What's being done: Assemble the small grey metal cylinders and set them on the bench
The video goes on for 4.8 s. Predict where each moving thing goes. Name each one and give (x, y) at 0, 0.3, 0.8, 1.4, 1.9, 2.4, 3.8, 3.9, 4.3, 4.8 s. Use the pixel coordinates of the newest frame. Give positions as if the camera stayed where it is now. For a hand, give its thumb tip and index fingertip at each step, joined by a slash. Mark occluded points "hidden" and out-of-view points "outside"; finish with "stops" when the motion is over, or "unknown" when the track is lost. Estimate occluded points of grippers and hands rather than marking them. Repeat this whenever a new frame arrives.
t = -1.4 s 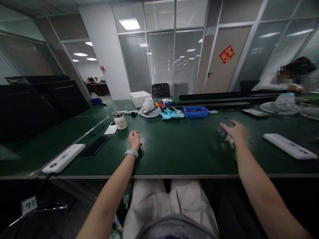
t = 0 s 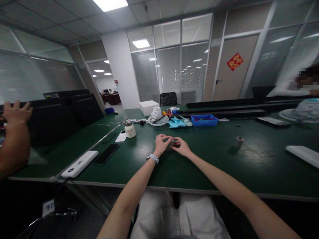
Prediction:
grey metal cylinder: (174, 142) (173, 142) (174, 142) (233, 135) stops
grey metal cylinder: (239, 142) (239, 142) (239, 142) (239, 142) (239, 142) (239, 142) (238, 141) (231, 139) (176, 141) (177, 144)
tiny metal insert: hidden hidden (158, 145) (158, 145) (158, 145) (171, 140) hidden hidden hidden hidden
left hand: (171, 138)/(171, 137) (159, 144)/(158, 144) (146, 137)/(150, 141) (147, 138)/(151, 142) (147, 138)/(150, 142) (148, 138)/(151, 142) (149, 139)/(152, 142) (149, 139)/(152, 142) (152, 138)/(154, 143) (173, 141)/(172, 139)
right hand: (171, 148)/(172, 140) (171, 148)/(172, 141) (170, 145)/(172, 141) (228, 136)/(234, 138) (164, 146)/(165, 141) (172, 140)/(173, 140) (231, 145)/(238, 140) (223, 144)/(230, 139) (173, 147)/(176, 140) (171, 150)/(174, 141)

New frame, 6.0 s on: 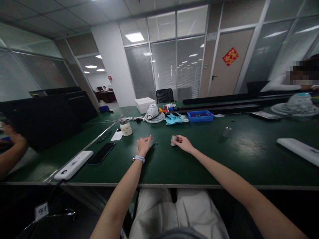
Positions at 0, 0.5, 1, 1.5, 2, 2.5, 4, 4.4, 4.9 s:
grey metal cylinder: (227, 132) (227, 132) (227, 132) (227, 132) (227, 132) (227, 132) (168, 140) stops
grey metal cylinder: (174, 141) (229, 135) (232, 137) stops
tiny metal insert: (157, 143) (157, 143) (157, 143) (158, 143) (231, 127) (232, 129) hidden hidden hidden
left hand: (151, 136)/(152, 138) (151, 136)/(152, 139) (149, 136)/(151, 139) (149, 136)/(151, 139) (149, 136)/(152, 140) (149, 136)/(152, 140) (160, 138)/(160, 139) (167, 137)/(166, 136) (160, 143)/(157, 142)
right hand: (173, 142)/(173, 138) (221, 136)/(227, 133) (190, 139)/(191, 134) (159, 142)/(160, 142) (232, 128)/(233, 127) (234, 130)/(236, 130) (164, 141)/(168, 129) (165, 145)/(168, 133) (164, 145)/(167, 134)

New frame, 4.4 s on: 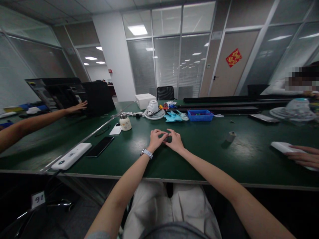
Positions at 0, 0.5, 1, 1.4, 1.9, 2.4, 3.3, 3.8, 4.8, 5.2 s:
grey metal cylinder: (168, 139) (167, 138) (189, 127) (224, 130) (225, 133) stops
left hand: (166, 134)/(166, 133) (159, 139)/(156, 139) (150, 133)/(150, 133) (150, 134)/(151, 135) stops
right hand: (164, 141)/(167, 130) (163, 142)/(167, 131) (186, 130)/(189, 123) (220, 130)/(228, 126) (189, 126)/(191, 123) (158, 140)/(158, 140) (226, 124)/(226, 119) (228, 127)/(227, 122) stops

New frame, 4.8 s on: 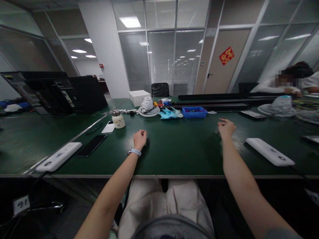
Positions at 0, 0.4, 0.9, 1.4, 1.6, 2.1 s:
right hand: (219, 124)/(219, 119) (219, 124)/(219, 120) (219, 123)/(223, 121) (219, 126)/(226, 123) (220, 134)/(226, 129) unknown

